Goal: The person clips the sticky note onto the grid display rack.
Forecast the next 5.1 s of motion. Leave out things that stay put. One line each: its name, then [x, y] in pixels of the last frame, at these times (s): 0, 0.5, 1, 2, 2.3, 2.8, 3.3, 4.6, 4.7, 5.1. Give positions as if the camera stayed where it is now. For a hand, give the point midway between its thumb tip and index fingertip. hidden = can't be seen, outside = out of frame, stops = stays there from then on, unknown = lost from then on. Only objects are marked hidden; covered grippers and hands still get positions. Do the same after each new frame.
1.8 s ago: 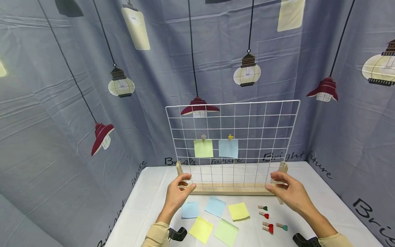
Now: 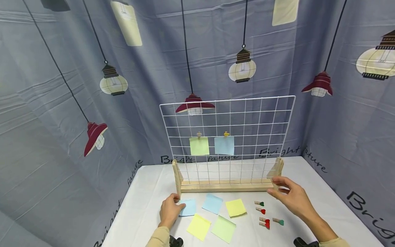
light blue sticky note: [188, 207] [188, 208] [184, 206] [190, 191] [195, 189] [202, 186] [204, 186] [220, 182] [223, 182] [236, 177]
wooden clip with teal heart: [278, 221] [278, 221] [278, 221] [278, 221] [278, 221] [278, 221] [282, 216] [273, 179] [273, 178] [270, 169]
left hand: [187, 201] [187, 202] [182, 199] [188, 183] [193, 180] [199, 178] [201, 177] [219, 171] [221, 171] [233, 166]
right hand: [274, 184] [277, 188] [280, 193] [284, 211] [284, 218] [285, 223] [288, 219] [281, 180] [281, 178] [277, 170]

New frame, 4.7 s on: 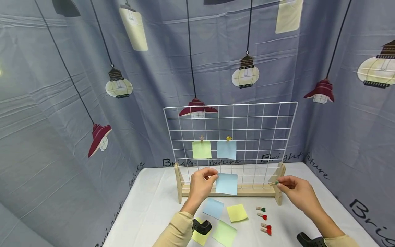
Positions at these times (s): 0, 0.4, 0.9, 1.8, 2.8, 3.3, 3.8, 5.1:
light blue sticky note: [226, 184] [239, 180] [247, 167] [253, 153] [253, 151] stops
wooden clip with teal heart: [275, 183] [272, 174] [265, 159] [260, 143] [256, 141] [255, 139] stops
left hand: [223, 174] [236, 170] [244, 158] [250, 145] [250, 142] [251, 142] [250, 144] [226, 165]
right hand: [283, 183] [279, 175] [274, 160] [269, 144] [264, 141] [261, 137] [264, 140] [261, 166]

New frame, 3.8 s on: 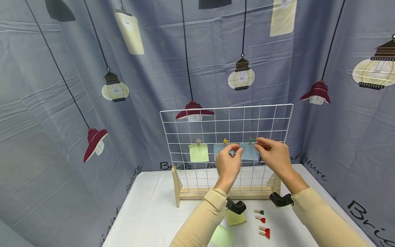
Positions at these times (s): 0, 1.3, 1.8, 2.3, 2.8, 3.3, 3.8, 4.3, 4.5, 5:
left hand: [246, 147] [223, 168] [208, 177] [195, 185] [194, 189] [201, 205] [201, 217] [201, 222] [202, 223] [201, 227]
right hand: [261, 142] [258, 168] [260, 176] [266, 183] [268, 185] [268, 186] [267, 187] [267, 188] stops

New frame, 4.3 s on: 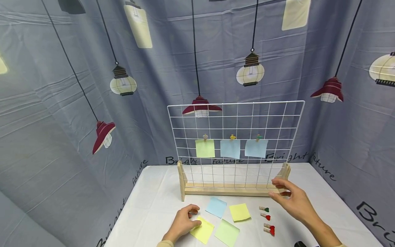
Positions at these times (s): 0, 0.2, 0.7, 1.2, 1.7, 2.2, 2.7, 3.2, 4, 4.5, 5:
yellow sticky note: [202, 230] [202, 230] [202, 230] [202, 230] [201, 229] [201, 225] [203, 219] [205, 213] [208, 204] stops
left hand: [206, 217] [206, 219] [206, 223] [204, 221] [204, 217] [203, 214] [204, 209] [205, 203] [206, 195] stops
right hand: [274, 186] [274, 187] [274, 189] [273, 191] [273, 192] [270, 193] [271, 195] [272, 198] [272, 201] [273, 205] [274, 207]

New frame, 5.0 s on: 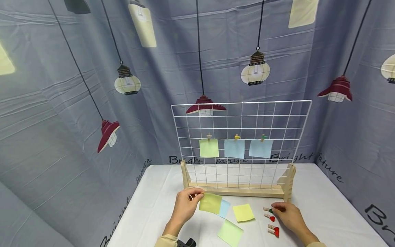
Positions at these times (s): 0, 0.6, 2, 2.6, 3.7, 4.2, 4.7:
yellow sticky note: [210, 203] [210, 204] [209, 205] [209, 203] [205, 193] [202, 188] [198, 184]
wooden clip with dark green heart: [268, 210] [268, 209] [274, 194] [265, 190] [231, 181] [216, 175] [208, 170]
left hand: [209, 194] [210, 195] [209, 195] [208, 194] [204, 184] [200, 180] [198, 176]
right hand: [278, 208] [278, 210] [279, 191] [269, 186] [238, 180] [224, 175] [216, 170]

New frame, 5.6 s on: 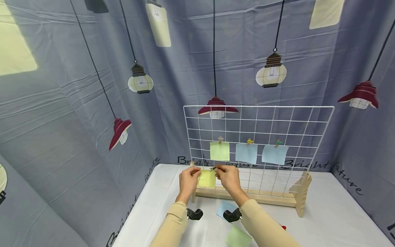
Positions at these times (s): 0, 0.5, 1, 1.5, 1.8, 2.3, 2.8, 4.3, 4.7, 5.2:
left hand: [206, 170] [206, 169] [207, 169] [207, 169] [207, 169] [206, 169] [207, 171] [227, 184] [230, 189] [233, 194]
right hand: [220, 168] [218, 167] [216, 168] [216, 168] [216, 168] [217, 168] [217, 169] [247, 182] [260, 187] [273, 193]

